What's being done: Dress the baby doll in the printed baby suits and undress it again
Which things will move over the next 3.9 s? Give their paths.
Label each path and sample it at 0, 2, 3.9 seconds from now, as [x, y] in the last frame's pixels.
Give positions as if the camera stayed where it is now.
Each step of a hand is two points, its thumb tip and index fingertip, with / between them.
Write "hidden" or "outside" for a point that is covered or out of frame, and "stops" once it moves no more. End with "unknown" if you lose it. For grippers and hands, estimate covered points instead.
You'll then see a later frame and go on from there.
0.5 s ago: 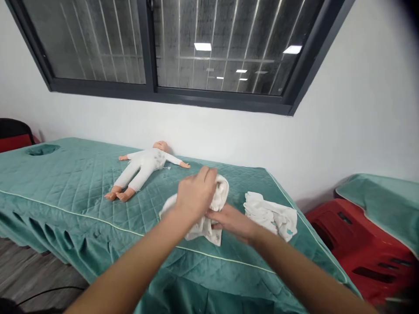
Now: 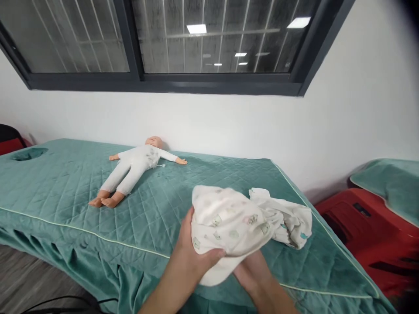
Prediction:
white printed baby pants: [260, 196] [260, 196] [256, 185]
left hand: [214, 247]/[192, 206] [125, 257]/[114, 249] unknown
right hand: [238, 215]/[214, 207] [258, 240]/[251, 226] [268, 176]/[270, 172]

